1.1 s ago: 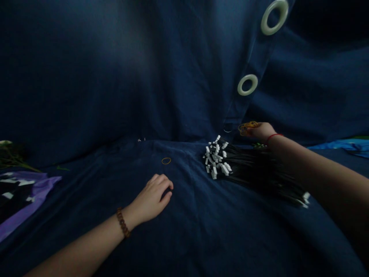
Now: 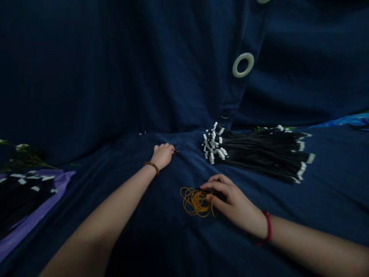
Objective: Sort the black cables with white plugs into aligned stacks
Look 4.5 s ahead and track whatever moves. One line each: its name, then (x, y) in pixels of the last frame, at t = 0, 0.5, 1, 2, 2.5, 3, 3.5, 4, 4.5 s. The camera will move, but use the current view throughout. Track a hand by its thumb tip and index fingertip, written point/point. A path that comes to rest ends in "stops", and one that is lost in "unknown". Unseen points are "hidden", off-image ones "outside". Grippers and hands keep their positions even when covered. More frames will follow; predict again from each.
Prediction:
bunch of yellow rubber bands: (197, 202) (201, 202) (201, 202) (195, 203) (198, 201) (201, 199) (205, 200) (205, 202) (200, 205)
single yellow rubber band: (175, 152) (188, 212) hidden hidden hidden hidden hidden hidden hidden
left hand: (174, 151)/(174, 151) (194, 196)/(191, 198) (204, 220)/(194, 214) (200, 217)/(202, 201) (200, 220)/(203, 213) (191, 209)/(197, 204) (195, 214)/(202, 211) (197, 216)/(205, 213) (191, 207)/(198, 207)
right hand: (208, 195)/(199, 188) (213, 197)/(212, 198) (201, 206)/(198, 200) (204, 219)/(201, 202) (206, 216)/(203, 204) (215, 202)/(214, 190) (217, 189)/(210, 176) (216, 191)/(209, 176) (207, 207)/(201, 188)

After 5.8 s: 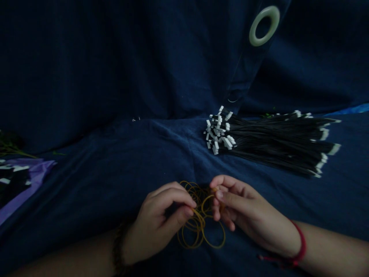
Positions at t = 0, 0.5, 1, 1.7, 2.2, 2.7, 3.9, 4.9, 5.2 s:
bunch of yellow rubber bands: (199, 213) (205, 211) (205, 211) (204, 201) (210, 198) (207, 205) (206, 205) (210, 192) (210, 186)
left hand: (192, 210)/(197, 209) (199, 215)/(206, 216) (196, 214)/(199, 213) (178, 190)/(186, 181) (193, 224)/(204, 233) (193, 207)/(201, 209) (192, 210)/(201, 216) (194, 215)/(193, 216) (192, 220)/(193, 226)
right hand: (215, 192)/(211, 189) (214, 218)/(202, 204) (217, 214)/(210, 205) (224, 185)/(215, 174) (218, 192)/(212, 177) (215, 216)/(204, 191) (215, 214)/(202, 189) (222, 192)/(210, 173) (224, 196)/(209, 171)

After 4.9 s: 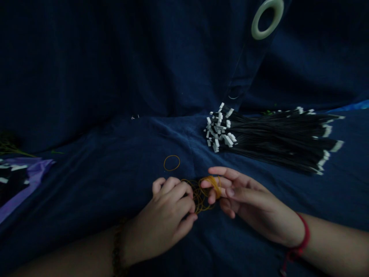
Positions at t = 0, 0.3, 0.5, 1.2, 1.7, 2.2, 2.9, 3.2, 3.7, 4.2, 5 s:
bunch of yellow rubber bands: (210, 190) (211, 184) (205, 203) (210, 207) (211, 177) (201, 191) (208, 193) (209, 196) (207, 208) (212, 187) (217, 173)
left hand: (194, 213)/(194, 214) (193, 218)/(194, 224) (191, 209)/(193, 217) (186, 194)/(194, 196) (191, 201)/(194, 206) (188, 194)/(191, 197) (194, 202)/(205, 200) (196, 207)/(205, 201) (192, 208)/(200, 212) (190, 202)/(199, 196) (186, 192)/(191, 192)
right hand: (223, 190)/(211, 171) (226, 194)/(210, 169) (224, 212)/(203, 184) (227, 202)/(206, 183) (234, 181)/(212, 159) (234, 208)/(203, 173) (231, 193)/(206, 177) (231, 196)/(206, 180) (227, 209)/(202, 189) (234, 187)/(214, 168) (237, 170)/(217, 157)

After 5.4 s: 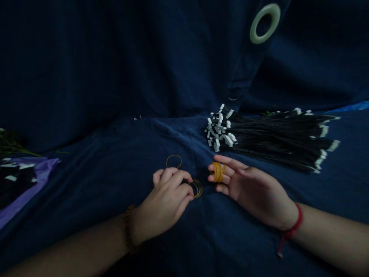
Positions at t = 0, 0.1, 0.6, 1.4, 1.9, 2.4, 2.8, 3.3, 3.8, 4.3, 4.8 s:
bunch of yellow rubber bands: (218, 172) (217, 173) (205, 189) (244, 148) (223, 179) (227, 188) (211, 209) (208, 187) (207, 189) (208, 193) (204, 205)
single yellow rubber band: (174, 162) (174, 162) (174, 162) (174, 162) (174, 162) (174, 162) (174, 162) (174, 161) (200, 187) hidden hidden
left hand: (190, 194)/(193, 197) (187, 188)/(190, 191) (191, 196)/(197, 194) (190, 196)/(198, 182) (190, 196)/(201, 185) (190, 197)/(201, 187) (203, 221)/(209, 196) (175, 174)/(177, 166) (194, 201)/(200, 199) (197, 207)/(195, 176) (207, 227)/(209, 188)
right hand: (235, 168)/(217, 158) (234, 169)/(215, 159) (231, 195)/(206, 174) (249, 153)/(237, 134) (233, 196)/(213, 186) (224, 181)/(217, 172) (220, 218)/(207, 194) (247, 195)/(209, 160) (240, 187)/(206, 165) (244, 193)/(204, 167) (246, 215)/(198, 177)

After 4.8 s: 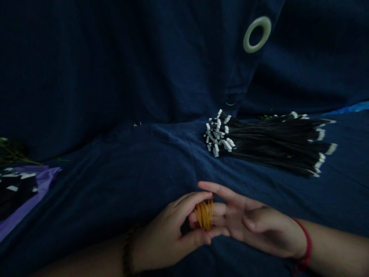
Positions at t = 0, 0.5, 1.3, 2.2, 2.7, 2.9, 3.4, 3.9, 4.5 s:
bunch of yellow rubber bands: (204, 214) (210, 221) (212, 241) (166, 166) (132, 137) (134, 135) (132, 138) (130, 138) (128, 138)
left hand: (207, 236)/(209, 195) (212, 268)/(214, 206) (213, 258)/(219, 254) (169, 163)/(169, 162) (133, 133)/(132, 135) (133, 133)/(132, 136) (131, 136)/(125, 131) (149, 138)/(150, 126) (238, 160)/(250, 129)
right hand: (244, 224)/(198, 185) (250, 237)/(198, 200) (232, 252)/(209, 231) (218, 213)/(206, 189) (214, 206)/(206, 199) (214, 206)/(207, 203) (213, 207)/(208, 207) (228, 196)/(211, 179) (258, 151)/(256, 127)

